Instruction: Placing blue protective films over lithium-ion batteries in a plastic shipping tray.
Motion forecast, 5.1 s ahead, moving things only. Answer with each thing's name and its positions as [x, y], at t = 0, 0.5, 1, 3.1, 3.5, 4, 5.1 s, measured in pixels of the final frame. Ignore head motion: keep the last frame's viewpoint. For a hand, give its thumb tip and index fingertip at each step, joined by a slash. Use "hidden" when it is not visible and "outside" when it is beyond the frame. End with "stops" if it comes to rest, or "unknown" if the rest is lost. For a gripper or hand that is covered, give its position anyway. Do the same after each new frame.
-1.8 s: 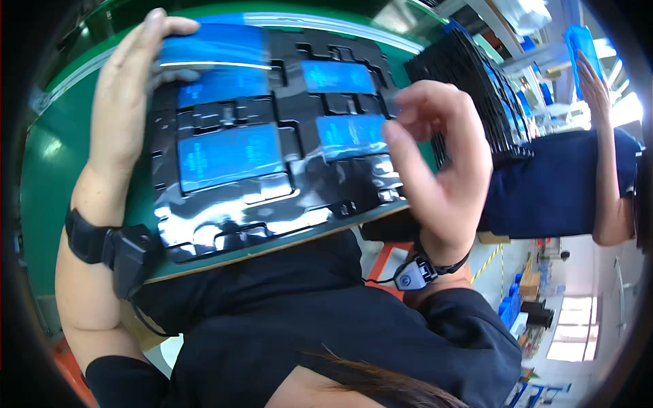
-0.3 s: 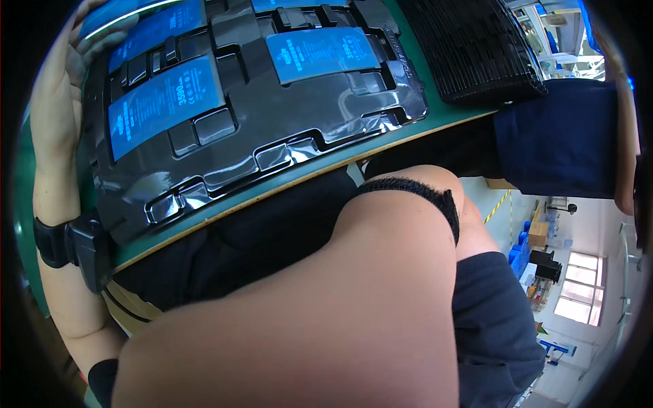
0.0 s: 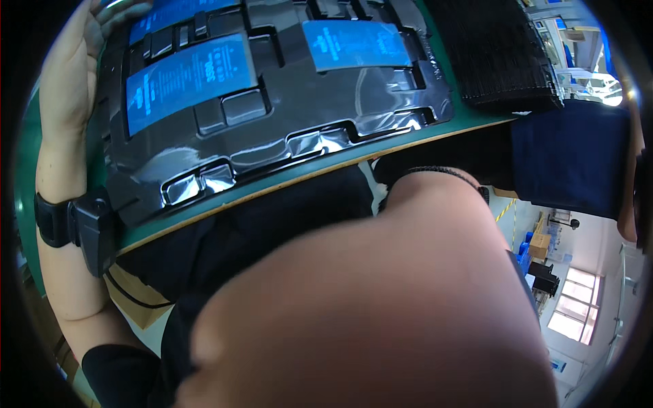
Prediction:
clear backing sheet with blue films: [124, 4] outside outside outside outside hidden outside
blue protective film: [357, 44] [357, 44] [341, 45] [347, 44] hidden hidden [354, 49]
right hand: [299, 327]/[258, 301] [419, 57]/[413, 33] [392, 65]/[381, 36] [380, 33]/[391, 36] unknown

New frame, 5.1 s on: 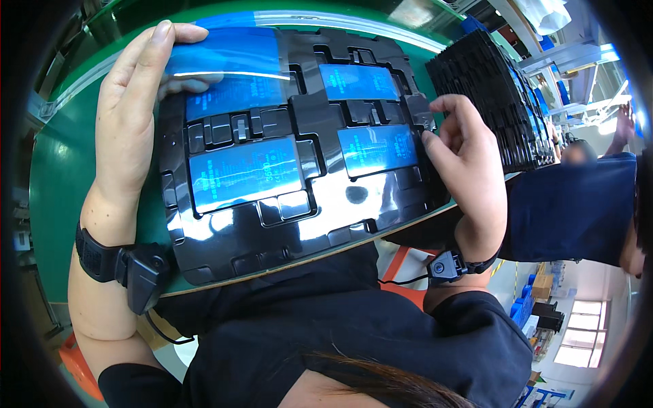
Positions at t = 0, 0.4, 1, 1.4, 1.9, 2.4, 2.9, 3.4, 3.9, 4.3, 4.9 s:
clear backing sheet with blue films: [227, 57] [230, 50] [188, 28] [206, 39] [213, 35] [211, 36] [209, 37] [221, 32] [219, 45] [237, 35] [160, 23]
black plastic battery tray: [308, 131] [312, 122] [482, 49] [519, 88] [498, 92] [501, 86] [505, 95] [529, 96] stops
blue protective film: [377, 149] [377, 149] [522, 108] [547, 122] [526, 118] [528, 118] [530, 122] [599, 159] hidden hidden hidden
blue protective film: hidden hidden hidden hidden hidden hidden hidden hidden hidden [270, 38] outside
left hand: [159, 28]/[201, 32] [167, 25]/[204, 33] [118, 27]/[157, 24] [149, 29]/[180, 39] [151, 33]/[180, 41] [154, 33]/[185, 41] [159, 36]/[186, 43] [178, 46]/[185, 33] [220, 70]/outside [222, 50]/[233, 57] [146, 1]/[148, 49]
right hand: [428, 137]/[436, 121] [463, 134]/[453, 115] [561, 163]/[555, 129] [572, 151]/[571, 138] [541, 129]/[538, 132] [541, 129]/[536, 135] [544, 133]/[541, 136] [490, 78]/[511, 60] [238, 80]/[232, 40] [254, 71]/[264, 24] outside

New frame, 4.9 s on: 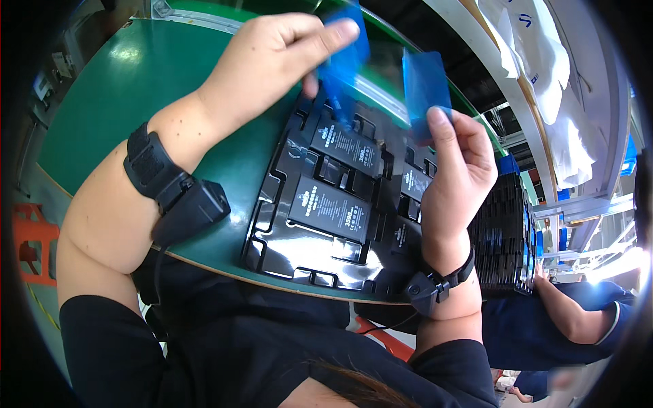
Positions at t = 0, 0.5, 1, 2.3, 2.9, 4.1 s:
clear backing sheet with blue films: [344, 56] [289, 33] [312, 56] [307, 58] [311, 60] [363, 62]
blue protective film: [426, 94] [356, 131] [352, 138] [346, 140] [344, 143] [346, 148]
left hand: [353, 33]/[316, 63] [323, 63]/[307, 23] [327, 84]/[314, 46] [329, 85]/[317, 52] [329, 85]/[316, 54] [349, 72]/[366, 48]
right hand: [438, 116]/[438, 114] [378, 127]/[382, 137] [372, 127]/[375, 139] [368, 132]/[370, 144] [363, 138]/[369, 147] [446, 101]/[480, 70]

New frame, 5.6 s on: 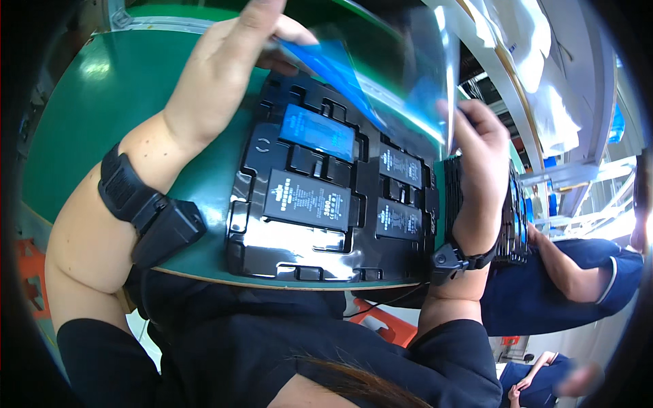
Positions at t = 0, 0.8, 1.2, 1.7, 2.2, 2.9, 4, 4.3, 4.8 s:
clear backing sheet with blue films: [342, 71] [294, 115] [289, 119] [290, 120] [288, 123] [285, 126] stops
blue protective film: [426, 97] [400, 160] [399, 163] [400, 165] [395, 164] [402, 158] [395, 165] stops
left hand: outside/[311, 51] [271, 47]/[294, 41] [268, 48]/[291, 45] [272, 49]/[294, 46] stops
right hand: [447, 106]/[449, 118] [406, 154]/[409, 163] [404, 159]/[406, 166] [403, 160]/[407, 166] [398, 172]/[408, 168] [414, 155]/[414, 162] [405, 162]/[407, 167] [402, 165]/[407, 167] [442, 166]/[448, 149]

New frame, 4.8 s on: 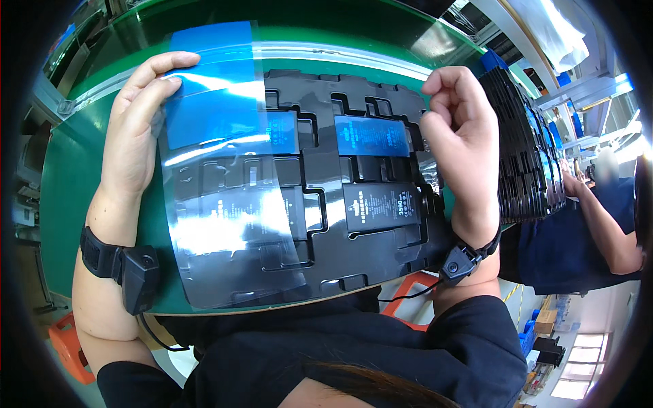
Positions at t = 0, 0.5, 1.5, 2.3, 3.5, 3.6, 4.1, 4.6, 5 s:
clear backing sheet with blue films: [218, 143] [219, 143] [218, 142] [224, 143] [293, 203] [292, 200] [242, 44] [135, 3] [212, 21]
blue protective film: hidden hidden hidden hidden [322, 178] [321, 168] [467, 49] [290, 163] [269, 191]
left hand: [172, 76]/[193, 57] [174, 76]/[195, 57] [173, 76]/[194, 58] [180, 73]/[201, 53] [280, 191]/[289, 173] [278, 193]/[285, 175] [184, 71]/[186, 87] unknown
right hand: [428, 116]/[428, 93] [384, 142]/[391, 133] [436, 264]/[424, 230] [503, 352]/[494, 373] [373, 217]/[356, 171] [375, 209]/[359, 173] [474, 96]/[463, 80] [320, 154]/[313, 126] [280, 162]/[285, 156]

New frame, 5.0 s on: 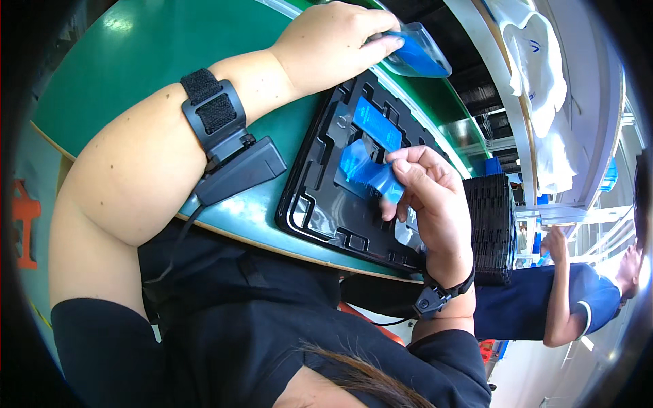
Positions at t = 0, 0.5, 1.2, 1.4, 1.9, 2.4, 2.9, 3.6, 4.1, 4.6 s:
clear backing sheet with blue films: [416, 53] [412, 60] [407, 62] [407, 62] [406, 63] [406, 63] [406, 64] [391, 73] [393, 99] [421, 130]
blue protective film: [371, 173] [393, 168] [367, 177] [368, 177] [367, 178] [361, 180] stops
left hand: [401, 46]/[398, 34] [394, 52]/[385, 44] [390, 51]/[380, 48] [389, 51]/[379, 48] [390, 51]/[378, 48] [389, 52]/[378, 48] [389, 50]/[381, 47] [378, 49]/[375, 47] [393, 92]/[402, 76] [421, 132]/[435, 105]
right hand: [403, 161]/[391, 158] [423, 165]/[418, 167] [397, 169]/[391, 174] [399, 171]/[394, 176] [396, 170]/[391, 176] [385, 178]/[383, 182] [392, 185]/[400, 183] [394, 193]/[393, 181] [462, 145]/[463, 131] [413, 166]/[445, 116]

